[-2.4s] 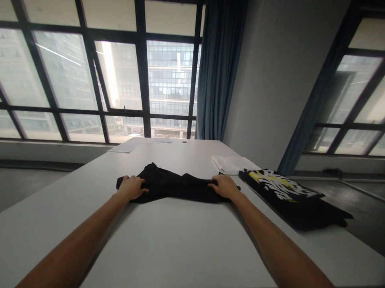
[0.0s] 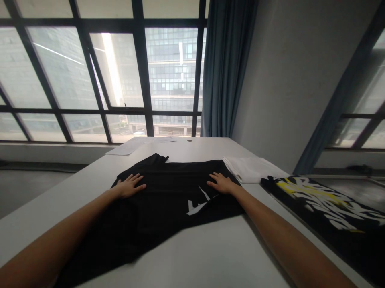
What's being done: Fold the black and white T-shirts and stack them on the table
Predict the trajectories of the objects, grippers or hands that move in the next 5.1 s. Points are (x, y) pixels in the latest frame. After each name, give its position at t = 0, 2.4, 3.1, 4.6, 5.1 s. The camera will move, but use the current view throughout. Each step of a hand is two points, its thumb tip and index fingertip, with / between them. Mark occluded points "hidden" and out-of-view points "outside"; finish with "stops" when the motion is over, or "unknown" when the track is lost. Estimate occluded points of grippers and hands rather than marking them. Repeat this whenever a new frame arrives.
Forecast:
black T-shirt with small white print: (168, 198) (176, 197) (176, 197) (176, 206) (180, 225)
left hand: (146, 185)/(144, 176) (110, 194)/(109, 187) (108, 204)/(111, 199) (92, 243)/(106, 214) (126, 226)/(134, 206)
right hand: (207, 182)/(209, 175) (253, 195)/(253, 185) (256, 202)/(253, 198) (268, 224)/(259, 199) (249, 231)/(240, 214)

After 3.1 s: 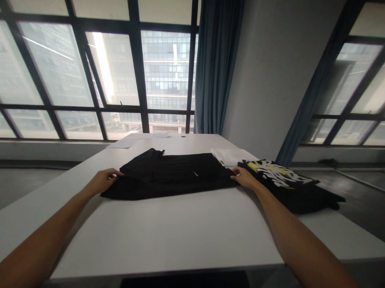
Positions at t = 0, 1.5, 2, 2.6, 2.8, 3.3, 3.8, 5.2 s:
black T-shirt with small white print: (171, 175) (172, 182) (175, 194) (180, 203) (182, 200) (174, 195) (175, 195) (198, 183)
left hand: (121, 177)/(121, 176) (111, 202)/(117, 188) (134, 193)/(139, 183) (149, 163)/(145, 158) (150, 157)/(149, 156) (126, 190)/(133, 186) (118, 194)/(115, 194) (163, 167)/(164, 166)
right hand: (231, 177)/(229, 175) (237, 190)/(234, 176) (223, 193)/(218, 185) (213, 172)/(209, 161) (213, 170)/(214, 165) (227, 178)/(219, 175) (232, 180)/(224, 177) (219, 182)/(217, 183)

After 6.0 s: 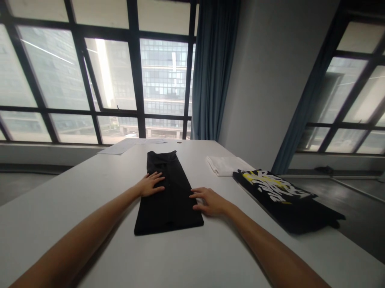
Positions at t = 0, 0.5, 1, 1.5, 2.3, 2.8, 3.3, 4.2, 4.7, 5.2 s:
black T-shirt with small white print: (168, 192) (162, 190) (161, 194) (167, 194) (165, 196) (166, 194) (167, 193) (168, 192) (174, 191) (170, 201)
left hand: (165, 187)/(165, 177) (125, 231)/(144, 209) (137, 218)/(141, 217) (141, 186)/(143, 184) (142, 191)/(151, 184) (147, 201)/(146, 184) (147, 200)/(150, 188) (151, 210)/(157, 193) (148, 199)/(153, 190) (145, 221)/(153, 200)
right hand: (194, 208)/(189, 198) (198, 206)/(185, 204) (190, 200)/(185, 202) (190, 188)/(190, 186) (187, 194)/(181, 183) (188, 197)/(186, 188) (189, 198)/(186, 190) (190, 194)/(187, 186) (195, 192)/(191, 182) (189, 194)/(189, 181)

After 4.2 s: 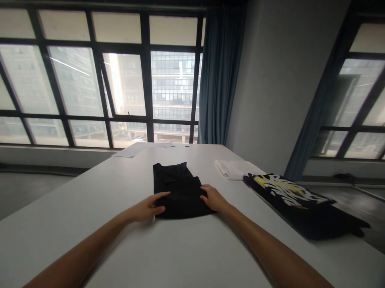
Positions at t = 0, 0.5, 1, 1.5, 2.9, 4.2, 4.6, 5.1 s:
black T-shirt with small white print: (180, 193) (186, 193) (183, 203) (184, 205) (185, 204) (184, 201) (184, 191) (186, 201)
left hand: (167, 208)/(171, 193) (164, 199)/(167, 191) (161, 219)/(167, 200) (162, 190)/(164, 178) unknown
right hand: (201, 196)/(198, 188) (207, 194)/(202, 184) (201, 196)/(200, 183) (201, 189)/(196, 179) (201, 192)/(207, 178) (210, 198)/(204, 198) (206, 186)/(207, 193) (206, 195)/(207, 186)

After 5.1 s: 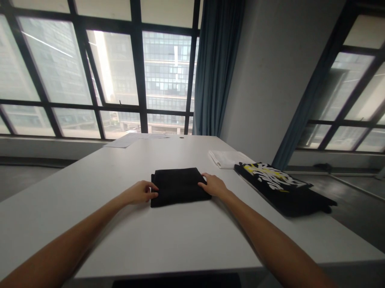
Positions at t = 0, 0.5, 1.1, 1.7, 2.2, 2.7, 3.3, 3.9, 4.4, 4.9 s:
black T-shirt with small white print: (179, 186) (178, 186) (173, 203) (172, 219) (209, 157) (232, 159) (225, 158) (225, 158) (225, 158) (230, 159)
left hand: (160, 192)/(158, 191) (172, 205)/(177, 190) (173, 204)/(174, 190) (163, 195)/(165, 181) (158, 194)/(159, 185) (158, 195)/(160, 187) (169, 183)/(167, 175) (169, 187)/(166, 180) (162, 182)/(161, 186) (156, 180)/(151, 186)
right hand: (199, 182)/(200, 174) (183, 191)/(182, 181) (186, 189)/(188, 179) (185, 186)/(188, 185) (213, 136)/(215, 135) (217, 163)/(220, 159) (186, 180)/(192, 173) (186, 184)/(187, 171) (180, 188)/(182, 188) (220, 166)/(223, 158)

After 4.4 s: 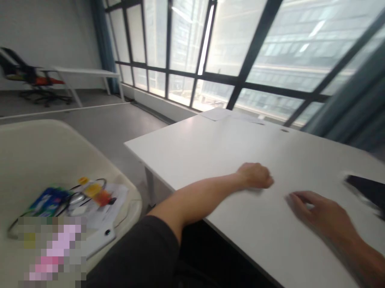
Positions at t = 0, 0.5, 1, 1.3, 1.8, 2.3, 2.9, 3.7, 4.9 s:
black T-shirt with small white print: (368, 190) outside (349, 169) (261, 161) (239, 130) (215, 133) (202, 133) (218, 142) (218, 142)
black T-shirt with yellow and white graphic: outside outside outside outside outside outside outside (278, 138) (230, 132)
left hand: (271, 178)/(262, 180) (265, 172)/(252, 174) (261, 168)/(256, 168) (264, 164)/(257, 162) (219, 110)/(211, 108) (219, 152)/(217, 144) (218, 144)/(210, 139) (237, 137)/(248, 126) (247, 167)/(245, 150)
right hand: (289, 198)/(289, 198) outside (371, 158)/(365, 158) (303, 147)/(301, 154) (325, 105)/(323, 103) unknown

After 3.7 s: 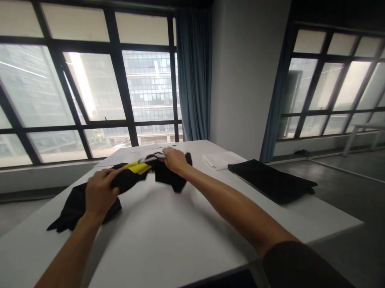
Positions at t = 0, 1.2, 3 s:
black T-shirt with yellow and white graphic: (144, 169) (116, 180) hidden
plain black T-shirt: (274, 181) (245, 169) (100, 192)
left hand: (114, 186)/(121, 171) (147, 198)/(142, 184) (149, 193)/(147, 194)
right hand: (160, 166)/(161, 159) (230, 136)/(230, 144) (230, 181)/(232, 177)

